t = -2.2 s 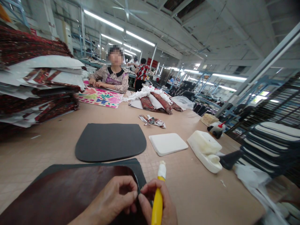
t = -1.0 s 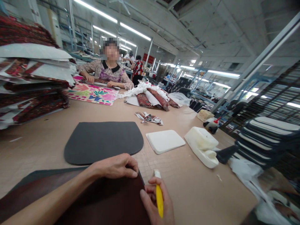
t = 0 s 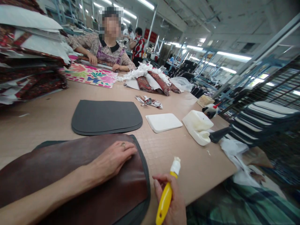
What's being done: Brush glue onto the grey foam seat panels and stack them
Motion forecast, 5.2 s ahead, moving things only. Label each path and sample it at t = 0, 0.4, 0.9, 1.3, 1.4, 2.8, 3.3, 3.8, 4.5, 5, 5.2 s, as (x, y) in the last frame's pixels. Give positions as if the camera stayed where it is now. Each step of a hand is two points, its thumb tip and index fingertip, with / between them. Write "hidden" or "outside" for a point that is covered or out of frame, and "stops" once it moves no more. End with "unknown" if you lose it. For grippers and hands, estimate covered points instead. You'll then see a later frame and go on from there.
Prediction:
yellow-handled glue brush: (167, 192) (162, 189) (158, 185) (154, 185) (156, 190) (136, 190) hidden hidden (140, 144) (161, 213) (138, 206)
grey foam seat panel with brown leather face: (80, 178) (72, 181) (72, 182) (68, 184) (68, 184) (74, 198) (50, 204) (61, 187) (30, 203) (58, 206) (64, 221)
left hand: (131, 153)/(139, 151) (133, 181)/(141, 164) (133, 183)/(141, 166) (133, 183)/(141, 167) (133, 184)/(141, 167) (107, 216)/(113, 174) (18, 194)/(27, 163) (10, 184)/(16, 161) unknown
right hand: (154, 181)/(155, 178) (147, 184)/(151, 180) (144, 181)/(149, 173) (141, 181)/(145, 174) (142, 181)/(146, 176) (123, 190)/(126, 174) unknown

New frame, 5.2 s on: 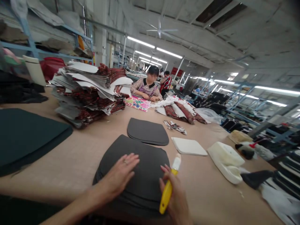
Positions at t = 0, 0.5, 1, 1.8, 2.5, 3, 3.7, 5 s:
yellow-handled glue brush: (170, 184) (162, 180) (152, 185) (150, 193) (148, 199) (151, 198) (153, 200) (148, 185)
grey foam seat panel with brown leather face: (136, 170) (136, 170) (135, 168) (136, 164) (135, 167) (135, 167) (135, 166) (135, 159)
left hand: (127, 169)/(136, 159) (111, 163)/(114, 151) (107, 220)/(113, 216) (125, 198)/(127, 211) (127, 202)/(128, 211) (128, 218)/(132, 219) (124, 192)/(129, 195) (124, 191)/(136, 187)
right hand: (163, 182)/(160, 172) (155, 179)/(156, 169) (143, 196)/(143, 179) (146, 191)/(139, 188) (143, 197)/(138, 194) (146, 196)/(140, 193) (147, 199)/(140, 191) (146, 181)/(141, 172)

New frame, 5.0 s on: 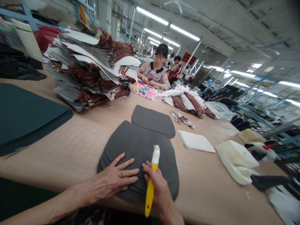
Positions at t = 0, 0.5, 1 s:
yellow-handled glue brush: (152, 181) (164, 164) (161, 168)
left hand: (125, 185)/(139, 182) (151, 165)/(158, 156) (130, 175)/(133, 153)
right hand: (149, 176)/(144, 166) (163, 167)/(159, 157) (155, 168)/(151, 158)

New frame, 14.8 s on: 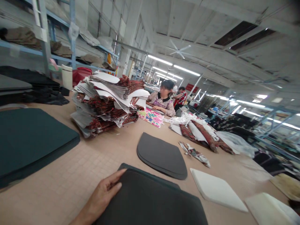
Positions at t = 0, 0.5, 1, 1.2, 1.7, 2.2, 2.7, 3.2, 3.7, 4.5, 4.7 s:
grey foam seat panel with brown leather face: (150, 201) outside outside outside outside outside (152, 218) (150, 212) (149, 209) (150, 211) (151, 212)

